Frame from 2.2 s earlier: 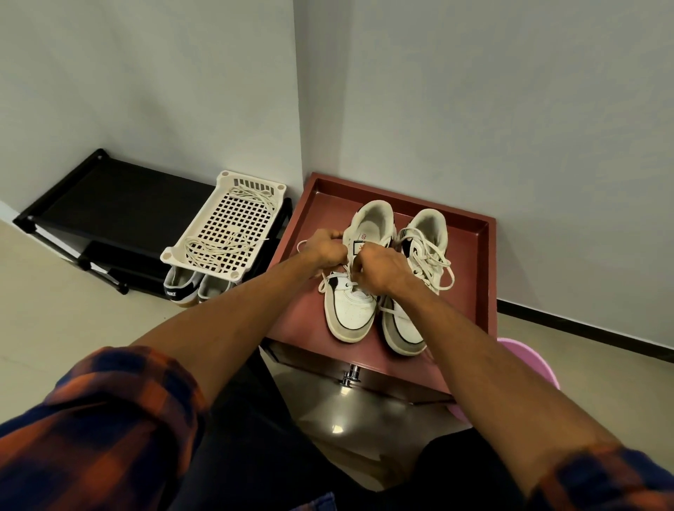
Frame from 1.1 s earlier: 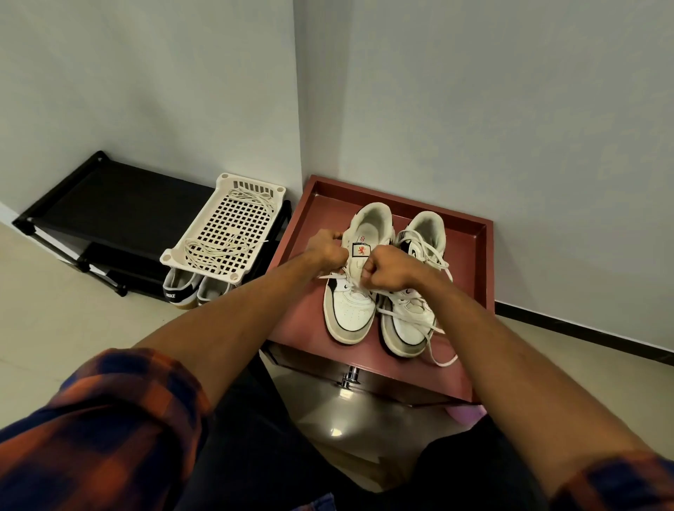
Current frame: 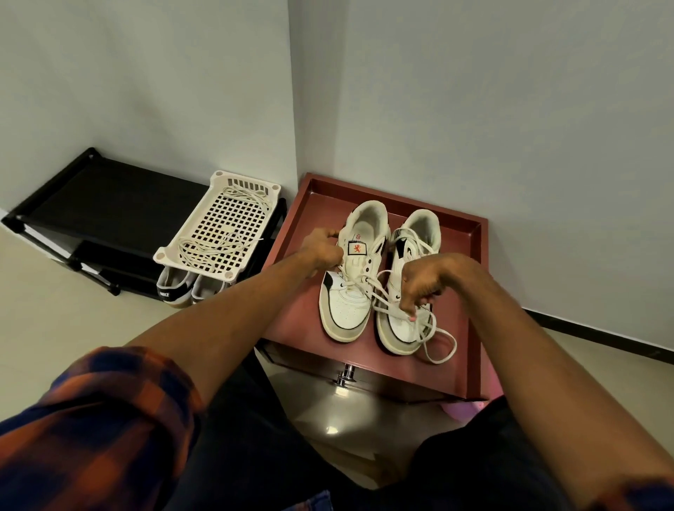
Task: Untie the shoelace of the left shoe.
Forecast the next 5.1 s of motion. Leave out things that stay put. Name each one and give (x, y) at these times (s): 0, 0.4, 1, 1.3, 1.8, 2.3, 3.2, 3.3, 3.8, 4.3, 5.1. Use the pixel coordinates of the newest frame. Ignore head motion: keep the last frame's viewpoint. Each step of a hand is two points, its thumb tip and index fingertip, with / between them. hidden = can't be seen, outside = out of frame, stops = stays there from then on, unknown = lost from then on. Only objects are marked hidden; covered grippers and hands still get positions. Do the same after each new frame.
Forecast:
white shoelace: (388, 299) (378, 298) (387, 302) (379, 294) (379, 296) (381, 290) (373, 279) (373, 276) (376, 279) (358, 274) (356, 282)
left hand: (338, 263)/(340, 238) (339, 263)/(341, 240) (354, 260)/(345, 238) (362, 278)/(357, 272) (354, 281)/(346, 288) (357, 279)/(350, 288) (355, 288)/(353, 286) (357, 282)/(352, 286) (353, 280)/(354, 284) (347, 276)/(351, 279) (351, 277)/(353, 278)
right hand: (416, 319)/(420, 306) (356, 284)/(371, 278) (382, 291)/(381, 286) (362, 268)/(358, 259) (360, 273)/(356, 257) (359, 239)/(351, 226) (372, 237)/(377, 242) (374, 254)/(390, 253) (377, 185)/(384, 184) (362, 287)/(366, 289) (359, 294)/(364, 291)

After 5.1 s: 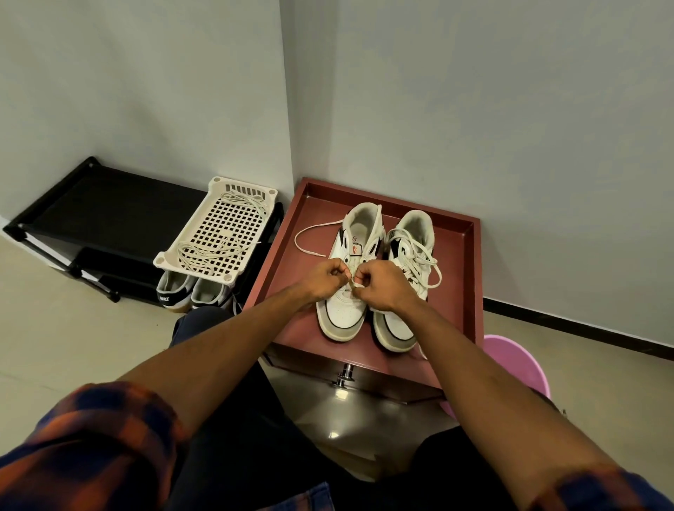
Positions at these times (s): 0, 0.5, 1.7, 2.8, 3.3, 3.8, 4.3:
white shoelace: (352, 282) (373, 289) (360, 285) (366, 286) (359, 285) (343, 283) (368, 287)
left hand: (347, 277)/(348, 278) (349, 275)/(348, 280) (350, 281)/(351, 283) (348, 278)/(353, 280) (351, 280)/(351, 267) (291, 271)/(288, 276) (359, 276)/(360, 274)
right hand: (355, 294)/(360, 290) (373, 269)/(383, 275) (357, 284)/(363, 276) (359, 257)/(377, 269) (363, 260)/(374, 266) (369, 261)/(376, 268) (370, 263)/(377, 271)

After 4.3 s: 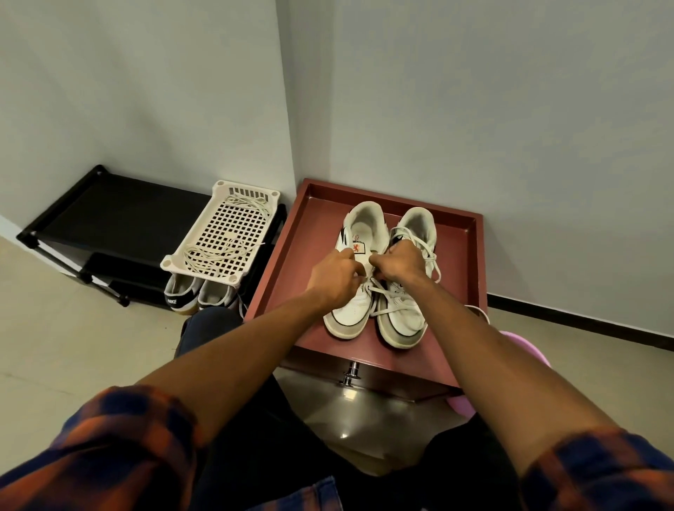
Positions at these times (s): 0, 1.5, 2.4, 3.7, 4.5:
white shoelace: (371, 284) (331, 281) (320, 280) (373, 284) (381, 288)
left hand: (361, 274)/(363, 272) (289, 272)/(278, 266) (285, 279)/(286, 270) (375, 295)/(373, 280) (377, 296)/(372, 280)
right hand: (372, 261)/(379, 268) (377, 262)/(382, 267) (376, 262)/(381, 268) (383, 292)/(377, 294) (394, 292)/(394, 280)

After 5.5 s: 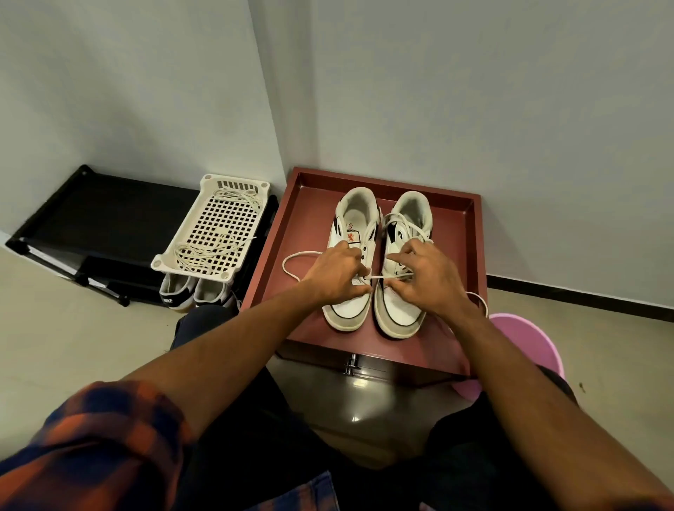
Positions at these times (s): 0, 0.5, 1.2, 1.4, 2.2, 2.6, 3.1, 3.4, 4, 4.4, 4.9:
white shoelace: (380, 277) (382, 274) (378, 277) (427, 283) (429, 285) (447, 285) (453, 279) (449, 297) (451, 279) (450, 296) (450, 297)
right hand: (387, 285)/(390, 262) (394, 274)/(398, 276) (379, 279)/(384, 280) (424, 269)/(427, 270) (425, 276)/(427, 273) (377, 285)/(378, 272) (386, 277)/(386, 276) (437, 275)/(437, 272) (391, 280)/(395, 281) (448, 272)/(452, 274) (456, 285)/(456, 276)

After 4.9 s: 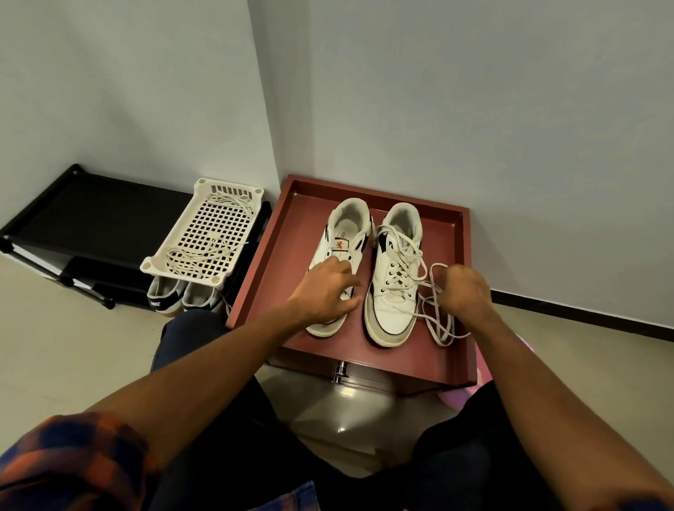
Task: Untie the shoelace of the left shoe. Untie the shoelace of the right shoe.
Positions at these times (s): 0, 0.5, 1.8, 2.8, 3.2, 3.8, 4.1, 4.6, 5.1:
white sneaker: (338, 267) (337, 258) (337, 258) (337, 258) (337, 258) (338, 264) (303, 250) (301, 243) (306, 244)
white sneaker: (395, 275) (395, 275) (395, 275) (395, 275) (395, 275) (395, 274) (387, 270) (373, 271) (375, 273)
white shoelace: (438, 307) (441, 327) (570, 352) (496, 373) (534, 377) hidden hidden hidden hidden
white shoelace: (400, 261) (400, 261) (400, 261) (400, 261) (400, 261) (400, 261) (400, 261) (400, 261) (380, 258)
left hand: (361, 297)/(359, 282) (395, 320)/(394, 274) (515, 340)/(514, 334) (488, 347)/(475, 333) (502, 295)/(507, 295) (363, 284)/(315, 231) (325, 265)/(285, 231) (325, 257)/(314, 232) (377, 247)/(378, 231)
right hand: (444, 295)/(444, 287) (413, 317)/(418, 292) (561, 334)/(571, 338) (505, 357)/(499, 348) (527, 306)/(521, 304) (374, 274)/(425, 251) (360, 276)/(409, 251) (365, 274)/(395, 255) (387, 239)/(393, 229)

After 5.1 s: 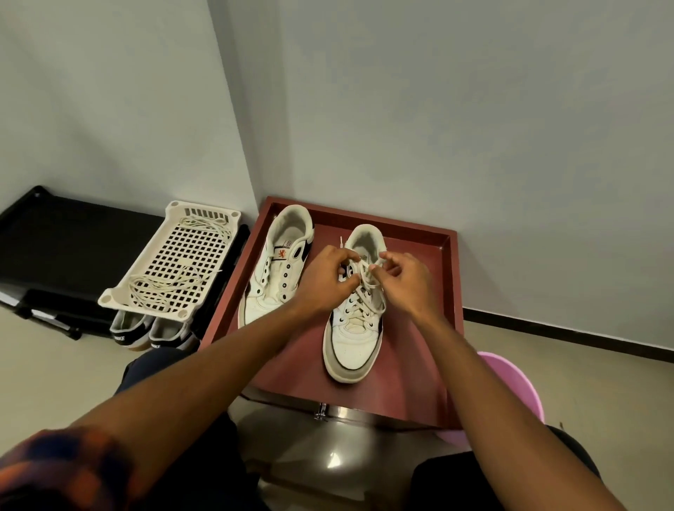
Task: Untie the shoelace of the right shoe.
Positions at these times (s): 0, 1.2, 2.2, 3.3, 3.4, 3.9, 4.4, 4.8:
left hand: (359, 277)/(361, 258) (352, 270)/(350, 270) (357, 256)/(362, 255) (347, 261)/(348, 261) (342, 261)/(348, 257) (343, 261)/(349, 252) stops
right hand: (370, 267)/(377, 256) (371, 228)/(366, 226) (386, 263)/(384, 259) (364, 263)/(356, 265) (357, 269)/(360, 272) (353, 275)/(357, 275) (361, 261)/(364, 267) (350, 271)/(356, 274)

